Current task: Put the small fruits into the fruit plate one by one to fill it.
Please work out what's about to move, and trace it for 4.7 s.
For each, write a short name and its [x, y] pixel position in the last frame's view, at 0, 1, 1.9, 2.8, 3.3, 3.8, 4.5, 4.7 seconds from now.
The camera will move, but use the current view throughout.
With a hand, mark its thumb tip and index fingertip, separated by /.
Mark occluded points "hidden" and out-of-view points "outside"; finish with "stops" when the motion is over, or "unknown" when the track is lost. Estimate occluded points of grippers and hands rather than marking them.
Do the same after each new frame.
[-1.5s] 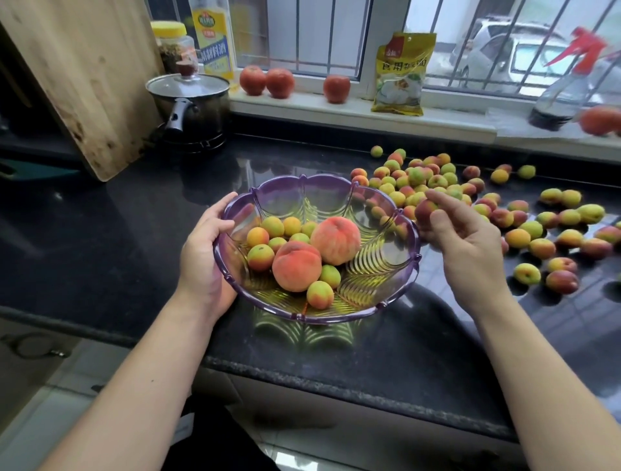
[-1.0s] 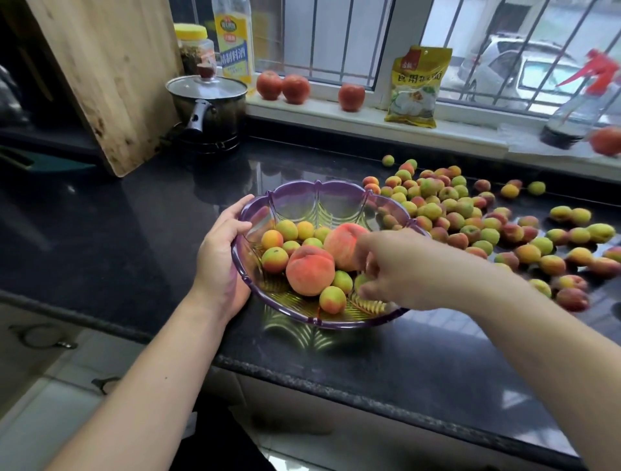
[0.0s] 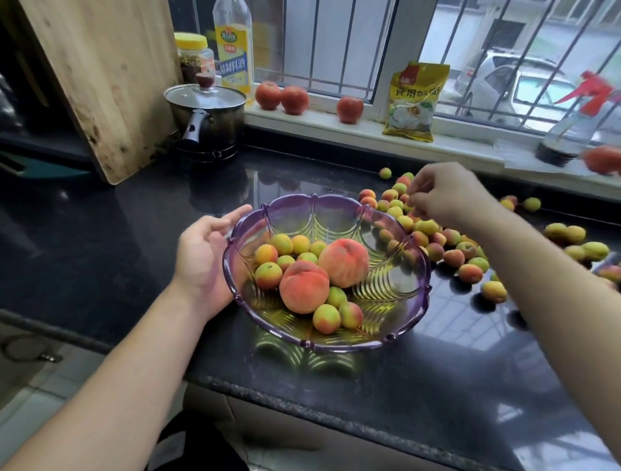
purple translucent fruit bowl: [327, 273] [323, 288] [315, 279] [321, 277] [271, 244] [302, 247] [307, 247] [310, 246]
small green apricot: hidden [367, 135] [359, 302] [337, 254] stops
small red-yellow apricot: hidden hidden hidden hidden [395, 249] [356, 212] [320, 295] [314, 295]
left hand: [226, 221]/[251, 211] [232, 206]/[246, 207] [231, 208]/[247, 209] [241, 250]/[258, 214] [188, 234]/[197, 199] [217, 245]/[213, 216] [211, 241]/[215, 225] [218, 236]/[219, 215]
right hand: [409, 196]/[404, 193] [374, 129]/[363, 125] [366, 287]/[374, 283] [419, 216]/[417, 216] [392, 251]/[403, 241] [358, 222]/[344, 208] [308, 289]/[319, 278] [300, 287]/[319, 282]

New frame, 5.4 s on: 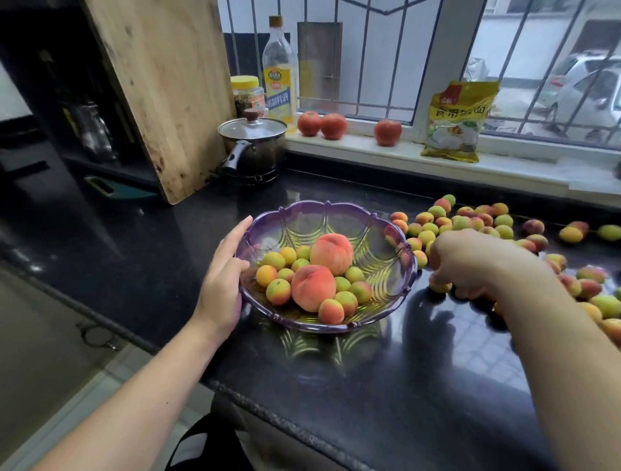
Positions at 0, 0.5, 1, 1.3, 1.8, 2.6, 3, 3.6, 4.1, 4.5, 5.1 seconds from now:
purple translucent fruit bowl: [325, 266] [328, 266] [329, 265] [328, 265] [328, 267] [327, 266] [324, 266] [329, 266] [324, 270] [316, 272] [304, 256]
small yellow-green apricot: [441, 284] [394, 211] [270, 304] [266, 304] [262, 300] stops
small yellow-green apricot: hidden hidden hidden hidden hidden hidden [307, 273] [298, 313] [239, 246] stops
left hand: [244, 261]/[255, 221] [244, 262]/[256, 223] [245, 264]/[256, 224] [246, 264]/[257, 223] [245, 264]/[256, 224] [245, 262]/[258, 224] [245, 262]/[257, 223] [246, 260]/[255, 224] [245, 244]/[239, 228] [238, 269]/[257, 257] [225, 245]/[231, 216]
right hand: [439, 276]/[443, 273] [382, 217]/[381, 193] [275, 306]/[272, 298] [293, 298]/[283, 290] [404, 202]/[392, 199] [414, 194]/[413, 190] [304, 261]/[301, 259] [296, 302]/[314, 303] [374, 195]/[376, 203] [386, 243]/[383, 246] [412, 228]/[420, 228]

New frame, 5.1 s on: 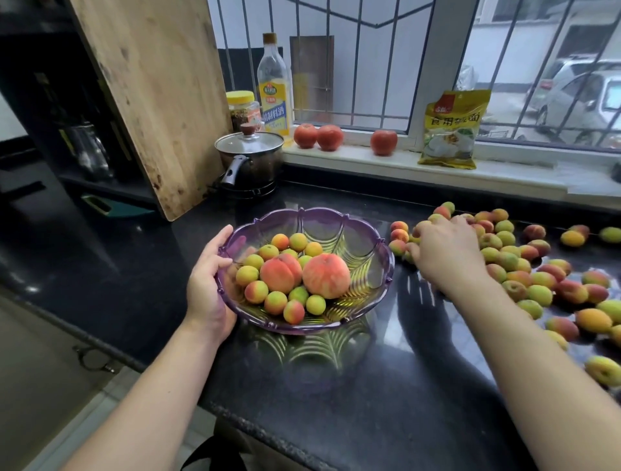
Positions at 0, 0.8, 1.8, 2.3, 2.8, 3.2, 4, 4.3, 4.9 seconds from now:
purple translucent fruit bowl: [306, 270] [309, 270] [308, 271] [312, 277] stops
small light green apricot: [410, 253] [309, 304] [279, 316] stops
small red-green apricot: hidden hidden hidden hidden [361, 230] [361, 230] [369, 276] [362, 284] [364, 285]
left hand: [225, 262]/[230, 232] [227, 262]/[234, 232] [229, 264]/[232, 237] [227, 247]/[237, 236] [224, 241]/[248, 234] [230, 252]/[245, 235] stops
right hand: [413, 238]/[421, 237] [305, 311]/[309, 298] [374, 208]/[372, 213] [390, 231]/[392, 226] [372, 235]/[349, 224] [371, 225]/[348, 223] [370, 279]/[358, 268] [368, 277]/[361, 275] [425, 226]/[416, 221]

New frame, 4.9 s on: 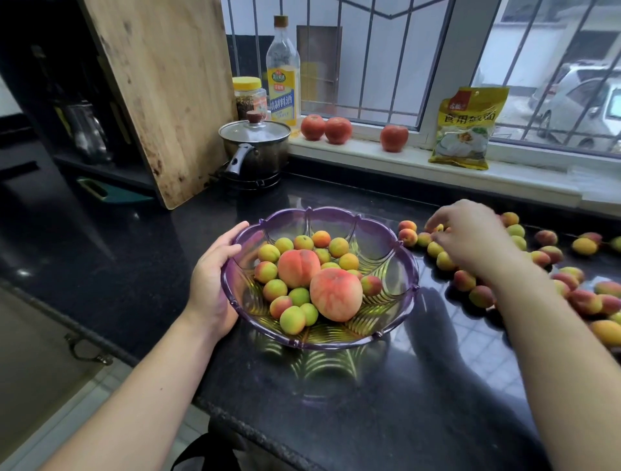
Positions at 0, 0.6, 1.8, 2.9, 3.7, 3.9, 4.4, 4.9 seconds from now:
purple translucent fruit bowl: [320, 278] [320, 278] [319, 277] [323, 279] [316, 278] [315, 278] [315, 278] [336, 272]
small yellow apricot: hidden hidden [368, 267] [377, 256] stops
small yellow blushed apricot: [407, 227] [407, 227] hidden hidden [374, 287] [377, 295] [373, 299] [396, 280]
left hand: [234, 247]/[245, 227] [234, 248]/[246, 228] [235, 247]/[246, 227] [236, 251]/[248, 227] [235, 250]/[245, 228] [235, 250]/[247, 228] [234, 251]/[247, 228] [253, 264]/[261, 230]
right hand: [437, 228]/[428, 222] [408, 241]/[413, 237] [365, 255]/[366, 254] [396, 237]/[398, 231] [379, 288]/[364, 268] [378, 292]/[375, 285] [371, 288]/[374, 277] [496, 260]/[489, 250]

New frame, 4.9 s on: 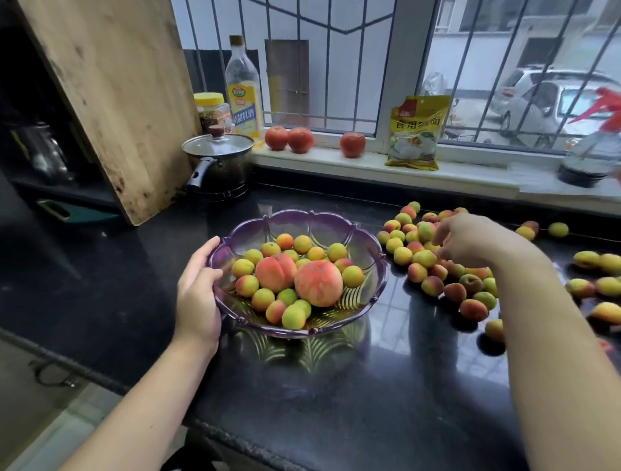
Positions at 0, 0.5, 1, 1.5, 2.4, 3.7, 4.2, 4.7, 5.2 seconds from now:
small green blushed apricot: hidden [426, 236] [350, 276] [339, 302] [338, 291] stops
small red-orange apricot: hidden hidden hidden hidden hidden [347, 219] [310, 266] [306, 312] [307, 312]
right hand: [442, 251]/[437, 242] [418, 242]/[415, 235] [349, 283]/[342, 266] [339, 304]/[345, 281] [375, 232]/[384, 227] [363, 226]/[341, 210] [325, 276]/[305, 256] [309, 317]/[307, 305] [325, 294]/[305, 296]

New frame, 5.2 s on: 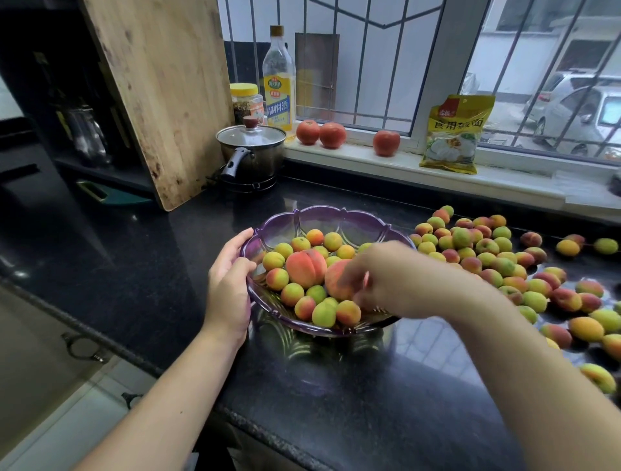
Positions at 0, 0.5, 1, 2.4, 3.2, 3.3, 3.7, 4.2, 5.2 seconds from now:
purple translucent fruit bowl: [330, 271] [331, 271] [331, 271] [330, 271] [329, 270] [329, 270] [333, 273] [335, 276] [342, 292]
small dark red apricot: [469, 295] [469, 295] [466, 298] [372, 307] [381, 300] [382, 299] [386, 296] [386, 296] hidden
left hand: [247, 265]/[255, 234] [247, 263]/[256, 233] [247, 263]/[255, 233] [252, 263]/[256, 234] [247, 262]/[255, 233] [248, 262]/[255, 231] [255, 275]/[260, 238] [248, 265]/[255, 238] [260, 268]/[268, 250]
right hand: [359, 294]/[339, 295] [471, 262]/[468, 261] [463, 301]/[463, 291] [369, 286]/[370, 288] [351, 298]/[329, 304] [354, 298]/[333, 307] [482, 257]/[471, 257] [475, 295]/[482, 291] [366, 357]/[373, 343]

